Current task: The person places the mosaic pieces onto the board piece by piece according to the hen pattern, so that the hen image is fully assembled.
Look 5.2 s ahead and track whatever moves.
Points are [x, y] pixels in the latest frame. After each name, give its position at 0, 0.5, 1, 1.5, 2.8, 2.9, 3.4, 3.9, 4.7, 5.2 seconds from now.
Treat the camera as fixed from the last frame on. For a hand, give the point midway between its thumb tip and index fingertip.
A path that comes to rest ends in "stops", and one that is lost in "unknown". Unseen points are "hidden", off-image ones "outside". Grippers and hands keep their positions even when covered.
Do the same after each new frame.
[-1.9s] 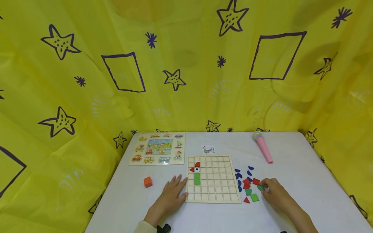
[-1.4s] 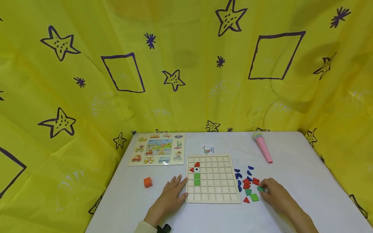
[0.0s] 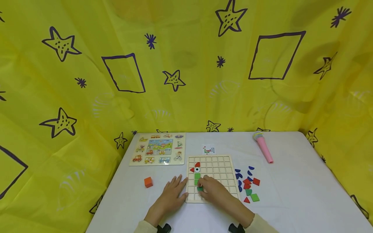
red square piece: [256, 182] [256, 182] [256, 182] [256, 182] [256, 182] [256, 182] [257, 180] [249, 175] [210, 183] [240, 172]
right hand: [201, 192] [200, 193] [199, 193] [200, 190] [250, 180] [255, 181] [260, 181] [251, 177] [212, 185] [242, 175]

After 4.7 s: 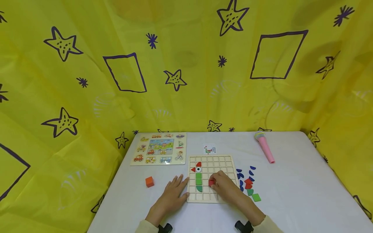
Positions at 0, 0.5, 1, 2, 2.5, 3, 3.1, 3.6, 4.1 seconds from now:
red square piece: [212, 183] [241, 172] [260, 178] stops
light green square piece: [256, 197] [256, 197] [256, 197] [253, 193] [222, 187] [208, 187] stops
right hand: [213, 185] [243, 175] [265, 181] [254, 194] [224, 189] [209, 191] [208, 192] [207, 192] [232, 188]

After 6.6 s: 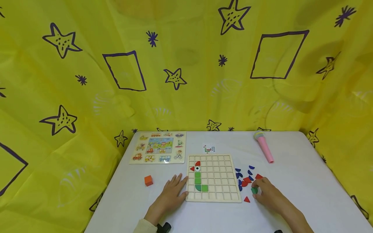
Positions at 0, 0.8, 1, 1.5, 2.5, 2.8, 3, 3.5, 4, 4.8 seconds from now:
dark green quarter-circle piece: [255, 190] [230, 186] [218, 187] [212, 187] stops
right hand: [255, 193] [231, 189] [219, 190] [211, 191] [214, 191] [214, 190] [223, 185] [253, 182] [256, 181] [249, 181]

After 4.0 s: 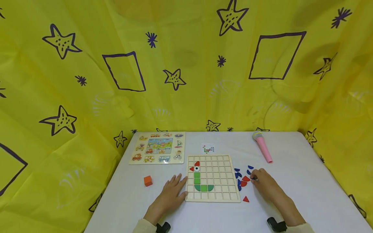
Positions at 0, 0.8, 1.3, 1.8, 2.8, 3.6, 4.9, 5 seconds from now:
red quarter-circle piece: [246, 179] [246, 178] [248, 178] [247, 178] [211, 176] [204, 180] stops
right hand: [255, 181] [248, 181] [249, 182] [250, 181] [212, 179] [206, 184] stops

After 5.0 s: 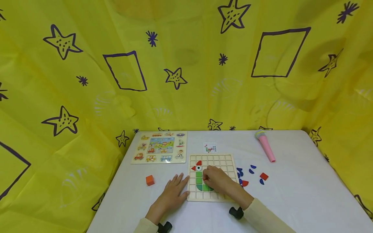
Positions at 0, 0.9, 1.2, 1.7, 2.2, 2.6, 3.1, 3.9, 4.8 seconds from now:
red square piece: [264, 176] [264, 176] [264, 176] [264, 176] [264, 176] [263, 176] [263, 172] [252, 172] [215, 177]
right hand: [206, 183] [207, 182] [207, 182] [208, 182] [235, 174] [270, 177] [264, 173] [255, 174] [217, 181]

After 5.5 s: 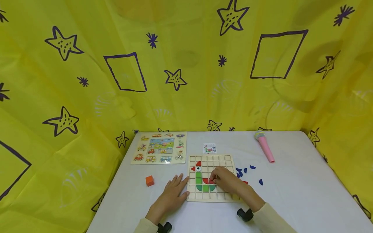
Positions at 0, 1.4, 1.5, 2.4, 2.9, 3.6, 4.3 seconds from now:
red quarter-circle piece: [246, 183] [246, 183] [245, 184] [244, 180] [227, 179] [219, 180] [218, 181]
right hand: [215, 182] [248, 187] [247, 187] [245, 183] [228, 182] [220, 185] [221, 183]

